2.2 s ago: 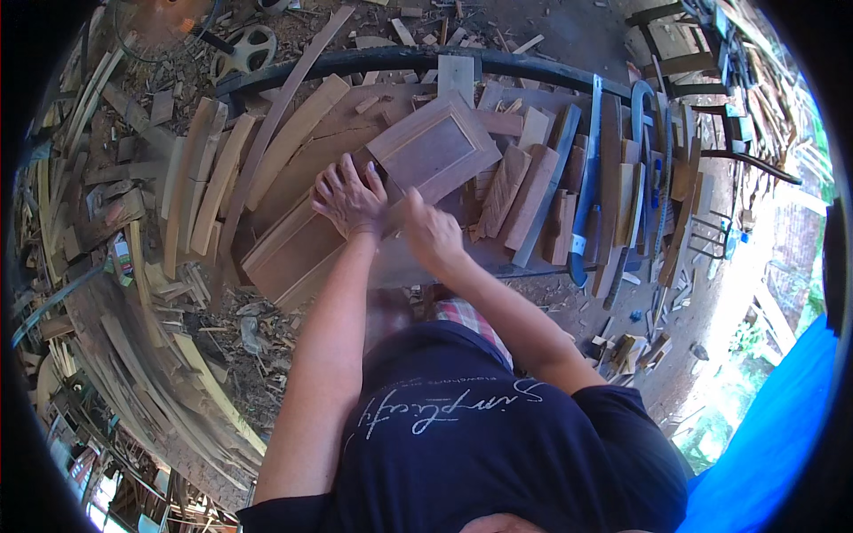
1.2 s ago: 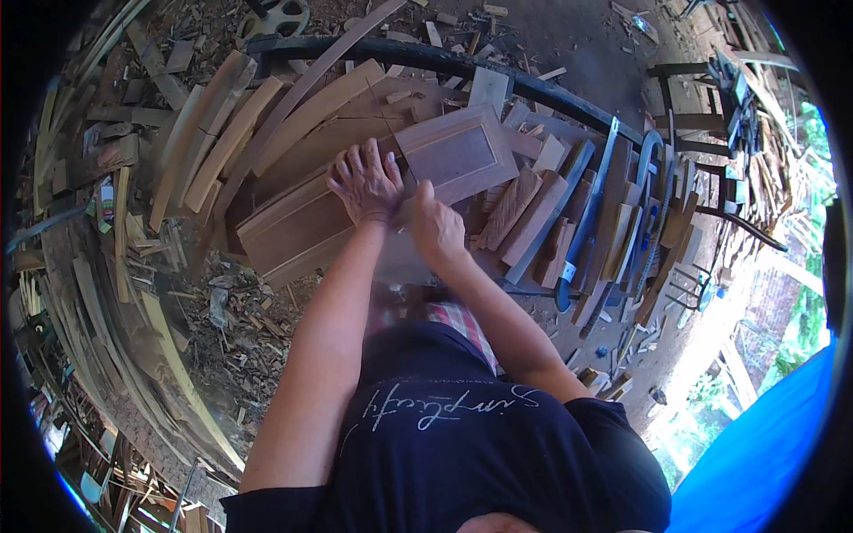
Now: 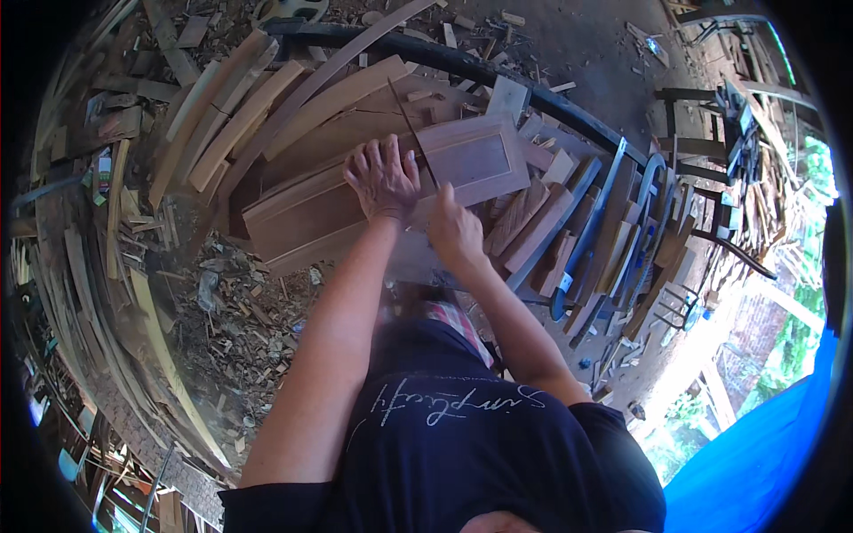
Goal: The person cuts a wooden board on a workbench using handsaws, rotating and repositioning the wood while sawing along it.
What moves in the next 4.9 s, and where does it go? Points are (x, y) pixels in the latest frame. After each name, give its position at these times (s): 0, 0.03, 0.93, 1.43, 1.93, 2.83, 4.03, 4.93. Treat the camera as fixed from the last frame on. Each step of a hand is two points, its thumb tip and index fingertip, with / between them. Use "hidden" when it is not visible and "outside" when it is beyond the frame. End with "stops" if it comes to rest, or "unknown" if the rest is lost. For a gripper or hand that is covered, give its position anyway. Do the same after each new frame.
small narrow handsaw with wooden handle: (425, 157) (430, 169) (440, 200) (431, 184) (455, 181) (530, 214) (429, 211) (423, 215)
left hand: (408, 153)/(389, 138) (409, 154)/(390, 138) (407, 155)/(389, 139) (403, 154)/(388, 135) (403, 152)/(388, 134) (385, 179)/(380, 177) (403, 133)/(388, 136) (403, 131)/(382, 136)
right hand: (442, 216)/(448, 208) (445, 224)/(452, 217) (448, 242)/(454, 238) (447, 254)/(452, 250) (456, 239)/(464, 240) (515, 268)/(515, 267) (433, 251)/(440, 248) (422, 264)/(429, 261)

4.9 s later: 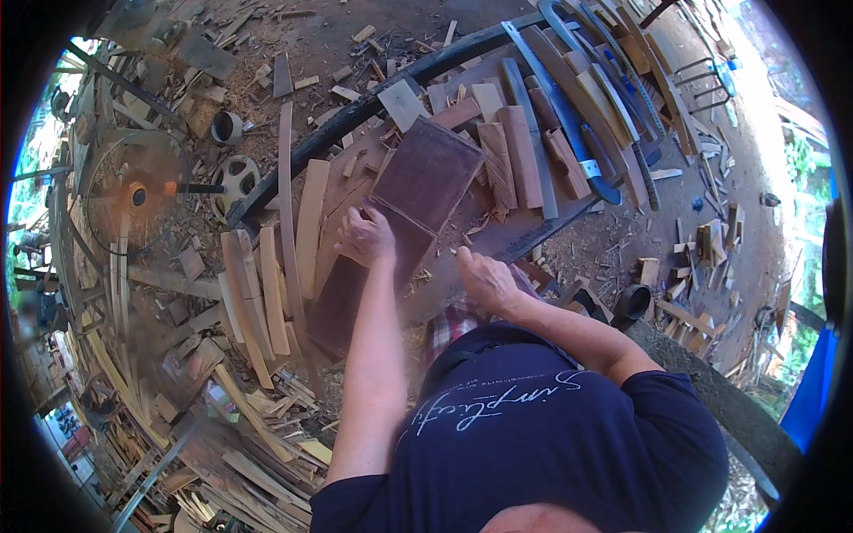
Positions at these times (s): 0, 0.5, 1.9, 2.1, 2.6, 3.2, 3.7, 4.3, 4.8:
small narrow handsaw with wooden handle: (435, 236) (433, 237) (393, 209) (420, 229) (393, 209) (420, 226) (429, 219) (425, 229) (537, 238)
right hand: (468, 268)/(470, 261) (469, 267)/(469, 259) (432, 242)/(431, 233) (442, 251)/(443, 244) (430, 241)/(429, 231) (438, 248)/(440, 237) (463, 253)/(463, 244) (456, 254)/(456, 245) (556, 277)/(564, 273)

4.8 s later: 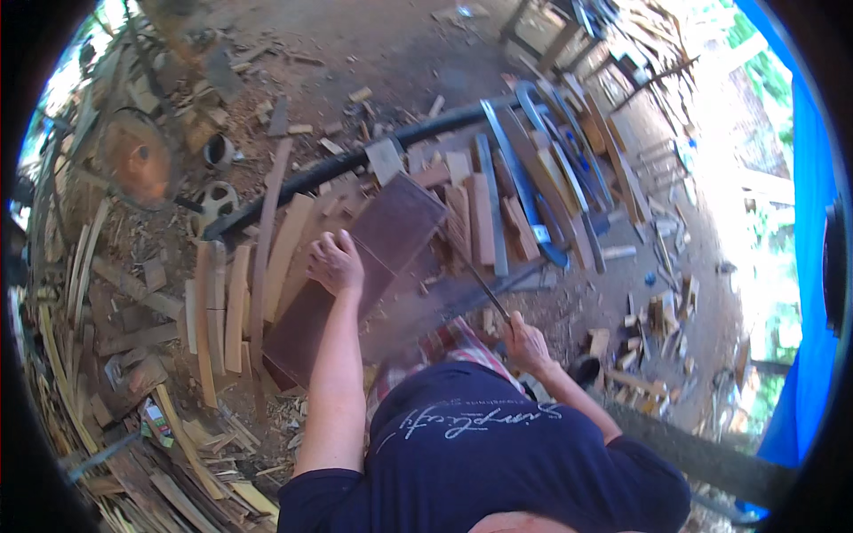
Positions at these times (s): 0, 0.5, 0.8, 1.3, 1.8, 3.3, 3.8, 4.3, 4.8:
dark brown wooden panel: (356, 276) (349, 282) (348, 281) (347, 279) (357, 272) (337, 265) stops
small narrow handsaw with wooden handle: (488, 290) (474, 272) (481, 241) (476, 209) (475, 209) (470, 199) (476, 215) (479, 223) (479, 223)
left hand: (343, 233)/(330, 237) (396, 257)/(365, 235) (404, 274)/(385, 247) (398, 276)/(382, 251) (392, 281)/(368, 262) (603, 513)/(629, 493) (458, 409)/(451, 400) (438, 431)/(435, 429) (434, 432)/(431, 429)
right hand: (504, 326)/(511, 324) (491, 301)/(497, 299) (494, 266)/(498, 263) (487, 244)/(493, 227) (490, 243)/(495, 234) (478, 218)/(486, 204) (488, 240)/(498, 223) (544, 363)/(543, 363) (545, 405)/(533, 400)

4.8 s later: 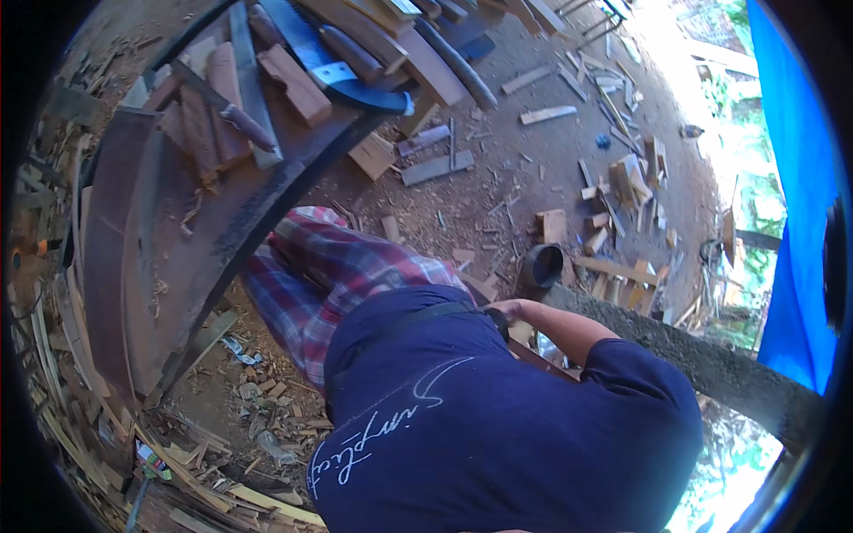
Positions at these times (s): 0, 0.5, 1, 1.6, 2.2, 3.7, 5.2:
left hand: (327, 405)/(327, 401) (329, 409)/(331, 404) (333, 415)/(337, 408) (335, 423)/(343, 415) (335, 448)/(344, 438) (362, 397)/(349, 388) (95, 219)/(97, 233)
right hand: (482, 333)/(467, 325) (482, 363)/(459, 348) (483, 362)/(466, 356) (517, 368)/(500, 366) (526, 362)/(505, 362) (438, 314)/(440, 301) (259, 131)/(265, 106)

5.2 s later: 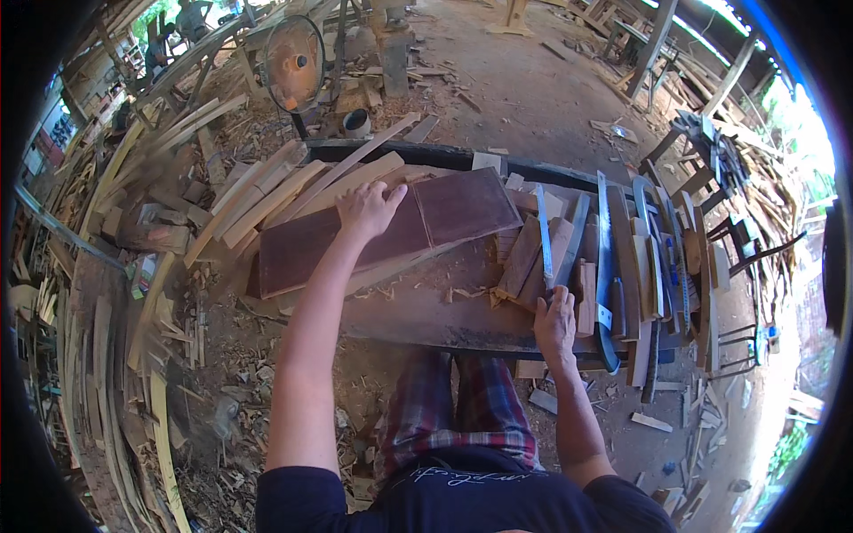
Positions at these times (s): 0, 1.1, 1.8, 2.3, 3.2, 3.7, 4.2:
dark brown wooden panel: (391, 229) (390, 273) (381, 267) (390, 273) stops
small narrow handsaw with wooden handle: (546, 253) (560, 265) (447, 293) (437, 285) (452, 316) (451, 308) (429, 262)
left hand: (402, 191)/(380, 193) (402, 217)/(384, 230) (389, 217)/(383, 218) (391, 226)/(387, 226) stops
right hand: (541, 300)/(557, 290) (563, 307)/(570, 299) (469, 343)/(475, 338) (452, 341)/(459, 338) (455, 344)/(463, 339) (462, 355)/(470, 353) (450, 328)/(456, 322)

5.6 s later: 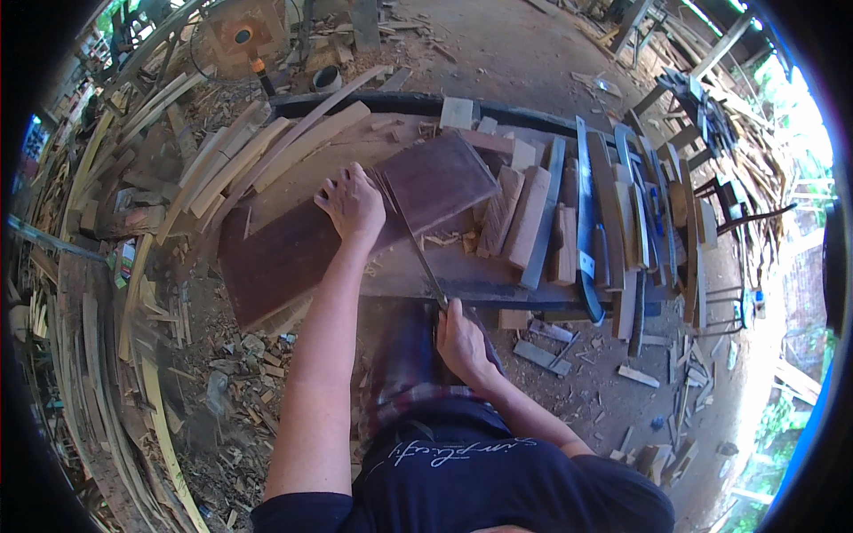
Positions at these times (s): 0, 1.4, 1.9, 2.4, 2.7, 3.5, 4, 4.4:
small narrow handsaw with wooden handle: (426, 266) (412, 220) (406, 213) (406, 216) (403, 206) (394, 198) (408, 217) (403, 210)
right hand: (435, 308)/(444, 301) (440, 269)/(442, 263) (431, 265)/(437, 255) (426, 257)/(429, 246) (426, 249)/(430, 244) (420, 244)/(423, 233) (426, 254)/(429, 247) (422, 248)/(427, 243)

